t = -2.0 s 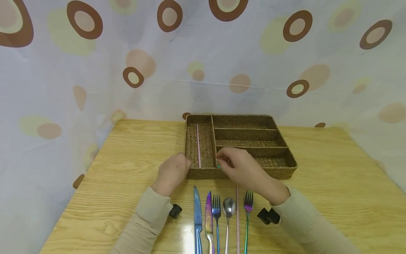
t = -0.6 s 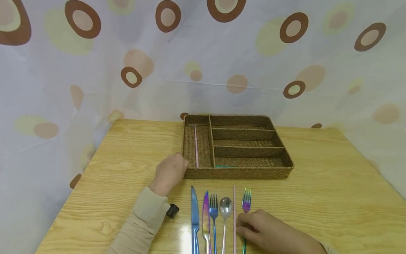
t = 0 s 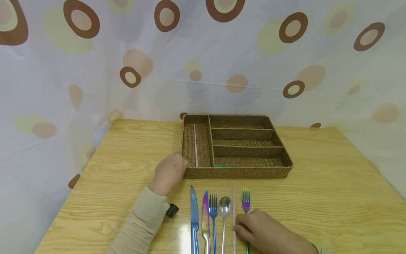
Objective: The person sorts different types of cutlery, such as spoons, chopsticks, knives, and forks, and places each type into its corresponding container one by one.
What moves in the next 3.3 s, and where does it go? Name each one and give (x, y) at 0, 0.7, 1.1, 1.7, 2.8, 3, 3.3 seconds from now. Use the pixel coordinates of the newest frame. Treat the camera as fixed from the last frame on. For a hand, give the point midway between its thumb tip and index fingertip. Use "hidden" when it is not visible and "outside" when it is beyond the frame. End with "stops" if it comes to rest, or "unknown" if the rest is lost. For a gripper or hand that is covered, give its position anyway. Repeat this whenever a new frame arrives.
iridescent rainbow fork: (246, 214) (251, 213) (251, 214) (251, 212) (258, 160) (258, 154) (254, 141)
right hand: (239, 227) (249, 225) (254, 227) (256, 222) (264, 162) (260, 154) (255, 140)

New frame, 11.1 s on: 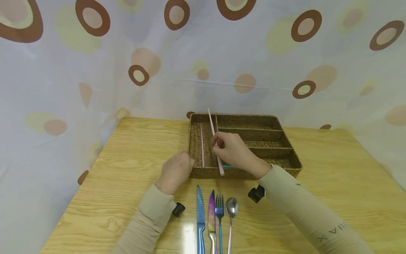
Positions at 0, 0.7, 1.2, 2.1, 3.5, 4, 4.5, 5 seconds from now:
right hand: (217, 146) (209, 145) (213, 148) (213, 149) (230, 237) (234, 240) (238, 240) (247, 236)

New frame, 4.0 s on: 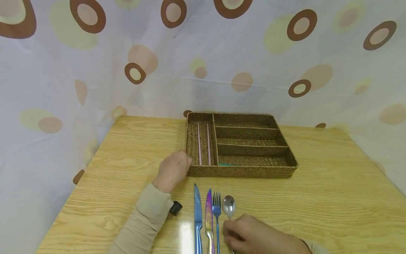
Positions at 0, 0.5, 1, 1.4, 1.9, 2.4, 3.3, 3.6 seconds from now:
silver spoon: (230, 216) (233, 216) (235, 212) (236, 212) (234, 199) (249, 165) (238, 135) (233, 136)
right hand: (231, 238) (235, 238) (243, 234) (247, 230) (251, 202) (259, 177) (242, 141) (236, 140)

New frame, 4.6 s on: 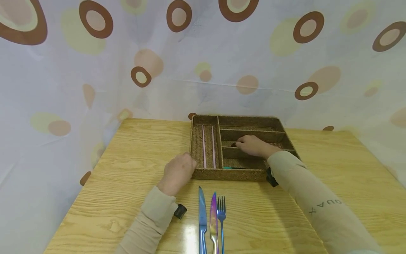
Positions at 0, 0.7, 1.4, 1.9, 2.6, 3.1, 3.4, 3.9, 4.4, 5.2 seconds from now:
blue fork: (222, 222) (222, 222) (222, 222) (222, 222) (229, 219) (229, 219) (230, 217) (230, 215) (233, 211) (257, 177)
right hand: (239, 141) (241, 145) (235, 173) (226, 228) (226, 236) (228, 234) (230, 237) (233, 232) (239, 225) (258, 175)

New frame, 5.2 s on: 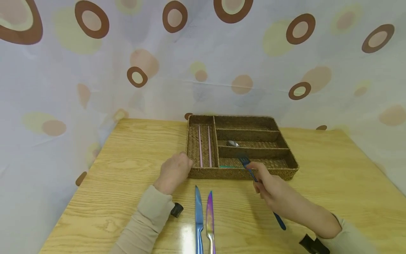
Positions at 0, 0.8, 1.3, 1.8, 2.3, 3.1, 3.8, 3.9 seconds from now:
blue fork: (252, 175) (249, 156) (245, 132) (236, 121) (239, 123) stops
right hand: (253, 173) (252, 161) (248, 137) (243, 127) (242, 127) unknown

